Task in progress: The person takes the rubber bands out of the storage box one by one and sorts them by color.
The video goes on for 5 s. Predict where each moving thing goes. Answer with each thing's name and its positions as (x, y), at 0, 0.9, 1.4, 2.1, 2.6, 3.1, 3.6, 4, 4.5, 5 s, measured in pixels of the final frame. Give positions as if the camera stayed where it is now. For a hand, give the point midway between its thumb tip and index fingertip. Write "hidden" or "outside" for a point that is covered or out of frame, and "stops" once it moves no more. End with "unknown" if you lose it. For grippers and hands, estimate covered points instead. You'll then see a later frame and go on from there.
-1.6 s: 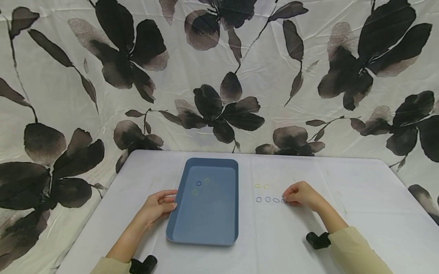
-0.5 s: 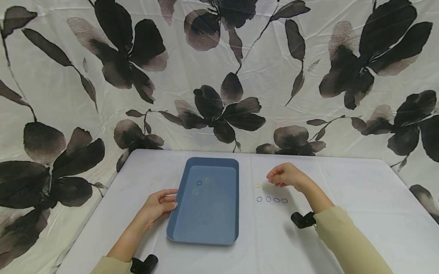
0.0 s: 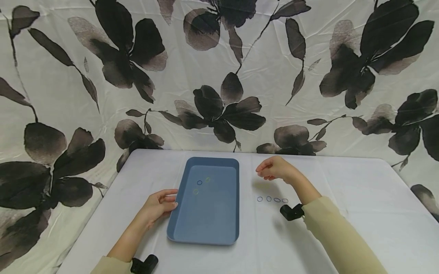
right hand: (251, 172) (229, 172) (217, 173) (205, 177) (202, 179) (203, 182) (203, 182) (204, 180) (204, 179) (210, 178)

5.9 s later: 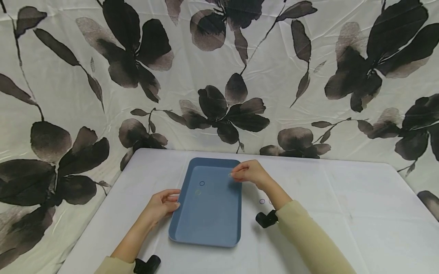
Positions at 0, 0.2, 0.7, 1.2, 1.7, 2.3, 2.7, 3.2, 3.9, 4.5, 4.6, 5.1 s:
yellow rubber band: (231, 177) (235, 175) (245, 174) (255, 177) (264, 181) (273, 185) (276, 187) stops
right hand: (225, 173) (229, 173) (238, 173) (248, 174) (257, 177) (265, 181) (269, 184) (269, 187) (272, 185) (264, 174) (263, 173) (251, 169)

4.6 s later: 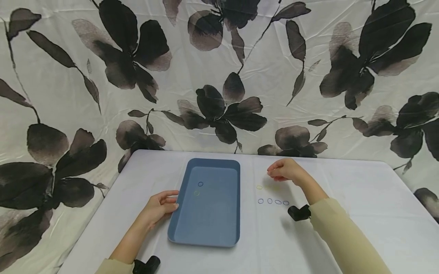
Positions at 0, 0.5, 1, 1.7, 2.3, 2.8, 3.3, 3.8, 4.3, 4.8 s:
right hand: (261, 172) (250, 168) (238, 167) (215, 173) (206, 181) (197, 187) (192, 191) (191, 191) (192, 194) (195, 192)

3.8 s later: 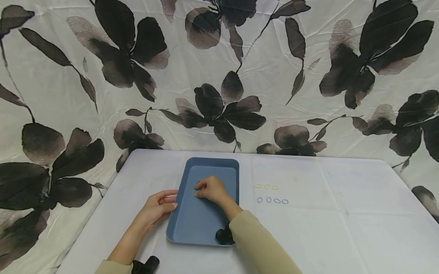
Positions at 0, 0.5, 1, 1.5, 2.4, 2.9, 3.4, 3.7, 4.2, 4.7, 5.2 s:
yellow rubber band: (195, 193) (196, 194) (196, 193) (203, 186) (207, 182) (211, 178) (219, 178) (225, 178) (232, 178) (239, 179) (246, 180)
right hand: (190, 190) (191, 193) (194, 192) (197, 186) (202, 180) (206, 177) (214, 176) (219, 177) (226, 176) (234, 177) (240, 178)

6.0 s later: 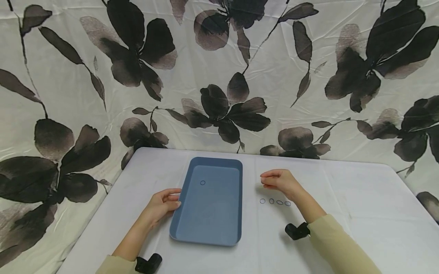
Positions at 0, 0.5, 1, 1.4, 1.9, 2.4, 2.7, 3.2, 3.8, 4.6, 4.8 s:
yellow rubber band: (261, 180) (270, 180) (276, 182) (280, 185) (283, 188) (285, 189) stops
right hand: (254, 177) (263, 178) (269, 180) (272, 183) (275, 185) (276, 186) (276, 188) (276, 188) (278, 184) (273, 172) (270, 170)

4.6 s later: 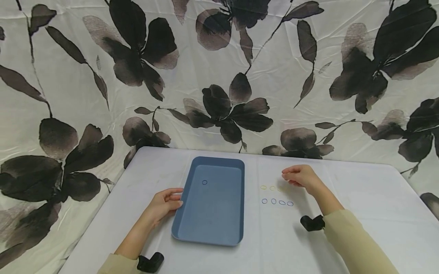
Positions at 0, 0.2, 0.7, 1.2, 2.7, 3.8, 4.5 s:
right hand: (275, 173) (272, 171) (260, 168) (251, 167) (214, 172) (199, 182) (199, 184)

